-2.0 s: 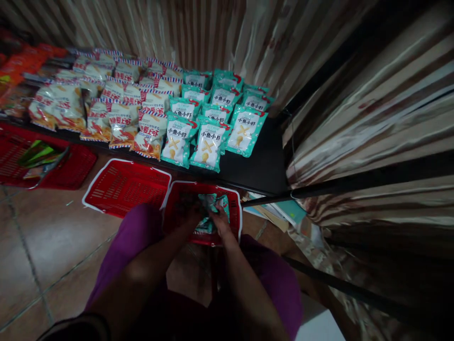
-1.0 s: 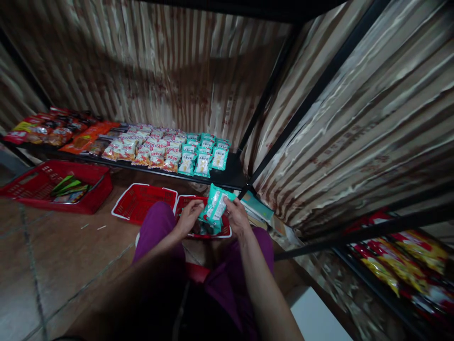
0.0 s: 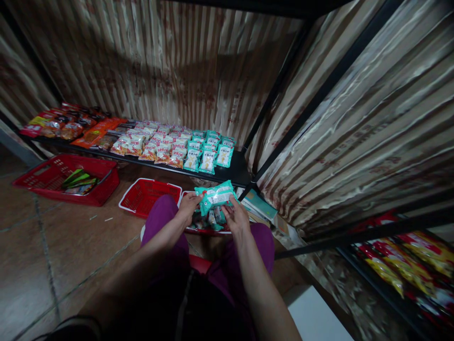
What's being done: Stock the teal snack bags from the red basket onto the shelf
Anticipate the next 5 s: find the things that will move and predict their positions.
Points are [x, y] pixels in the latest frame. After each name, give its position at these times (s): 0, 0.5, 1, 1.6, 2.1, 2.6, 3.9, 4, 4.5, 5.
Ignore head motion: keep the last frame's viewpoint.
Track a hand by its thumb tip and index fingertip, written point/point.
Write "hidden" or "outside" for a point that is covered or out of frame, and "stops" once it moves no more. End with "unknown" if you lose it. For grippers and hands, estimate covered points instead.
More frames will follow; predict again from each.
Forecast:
teal snack bag: [216, 197] [214, 205] [217, 207] [222, 208] [227, 200] [228, 199] [218, 195] [220, 195] stops
left hand: [205, 194]/[202, 197] [209, 187]/[207, 186] [222, 186]/[221, 186] [217, 186]/[217, 188] [219, 183]/[217, 183] [222, 206]/[222, 201] [213, 200]/[210, 198] [215, 201]/[210, 196] stops
right hand: [230, 196]/[232, 198] [229, 203]/[223, 200] [225, 209]/[225, 204] [230, 212]/[231, 207] [234, 208]/[236, 205] [241, 200]/[237, 197] [225, 206]/[227, 203] [227, 206]/[228, 203] stops

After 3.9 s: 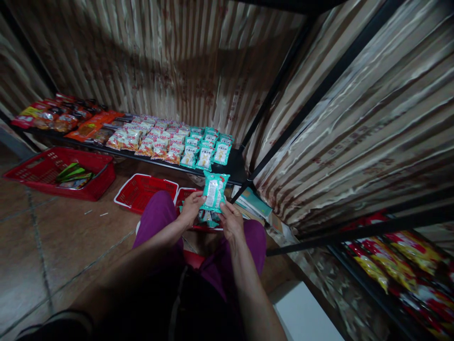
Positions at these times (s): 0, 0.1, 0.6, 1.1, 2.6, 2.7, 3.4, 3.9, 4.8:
teal snack bag: [214, 191] [216, 192] [217, 194] [218, 193] [218, 195] [217, 195] [215, 198] [214, 201] [217, 202]
left hand: [209, 197]/[206, 195] [210, 198]/[206, 193] [211, 200]/[208, 194] [212, 200]/[207, 192] [214, 201]/[216, 195] [214, 201]/[215, 194] [207, 186]/[205, 186] [208, 182]/[206, 184] [212, 186]/[212, 189]

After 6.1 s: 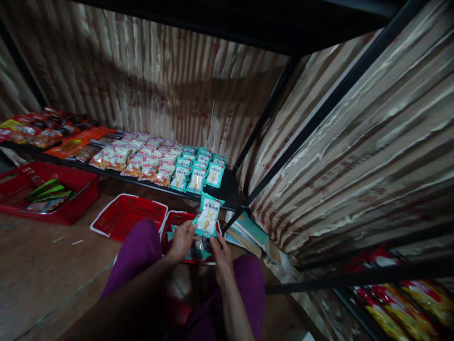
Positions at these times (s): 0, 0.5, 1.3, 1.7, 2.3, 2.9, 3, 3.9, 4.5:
teal snack bag: [209, 215] [219, 204] [222, 191] [222, 186] [218, 185] stops
left hand: [199, 225]/[200, 223] [211, 206]/[211, 207] [213, 193]/[210, 187] [215, 192]/[213, 182] [214, 198]/[216, 184] stops
right hand: [212, 237]/[212, 230] [223, 209]/[224, 207] [224, 192]/[226, 192] [224, 186]/[226, 186] [221, 186]/[223, 186] [218, 186]/[225, 181] [218, 186]/[223, 181] stops

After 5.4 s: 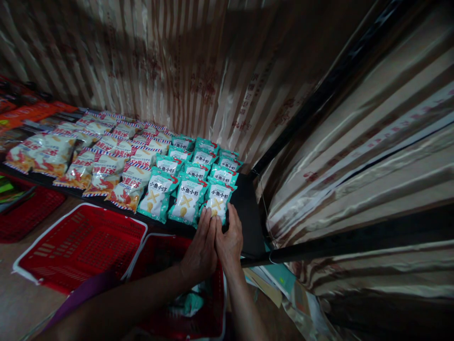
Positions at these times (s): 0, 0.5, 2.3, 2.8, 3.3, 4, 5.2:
left hand: [213, 244]/[219, 220] [213, 244]/[219, 221] [165, 294]/[172, 274] unknown
right hand: [220, 218]/[228, 205] [219, 219]/[226, 205] [176, 302]/[171, 292] [184, 283]/[180, 272] [185, 278]/[182, 268] [179, 285]/[179, 276] unknown

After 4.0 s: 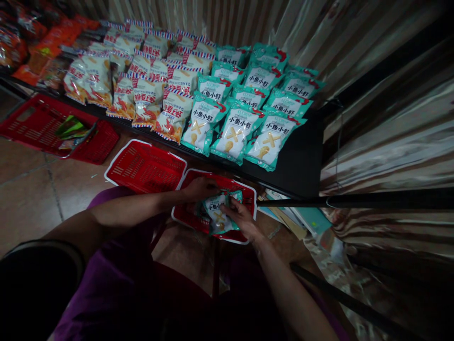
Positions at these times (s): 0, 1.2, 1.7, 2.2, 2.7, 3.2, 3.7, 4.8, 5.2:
teal snack bag: [220, 212] [218, 209] [216, 208] [244, 189] [268, 172] [286, 175] [280, 168] [298, 133] [297, 131]
left hand: [218, 191]/[218, 191] [216, 200]/[216, 198] [219, 194]/[217, 195] [253, 147]/[246, 160] [275, 123]/[262, 144] [301, 160]/[289, 162] [288, 153]/[276, 159] [283, 141]/[274, 139] [277, 141]/[269, 137]

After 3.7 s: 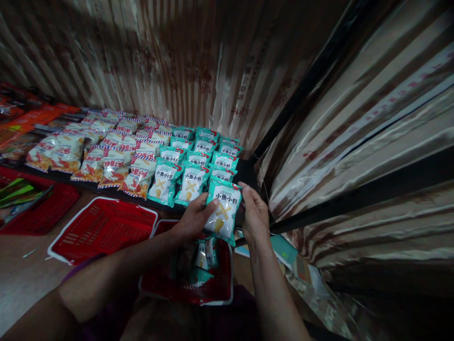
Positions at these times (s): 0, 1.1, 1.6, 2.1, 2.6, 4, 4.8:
teal snack bag: [222, 210] [227, 184] [226, 183] [226, 178] [228, 178] [222, 184] [210, 193]
left hand: [221, 200]/[219, 204] [216, 192]/[215, 189] [213, 192]/[212, 188] [212, 189]/[211, 183] [210, 190]/[209, 178] [214, 191]/[219, 184] [205, 179]/[209, 187]
right hand: [244, 186]/[239, 185] [234, 191]/[234, 188] [232, 193]/[234, 187] [229, 196]/[236, 182] [236, 193]/[238, 184] [230, 196]/[225, 190] [218, 203]/[220, 195]

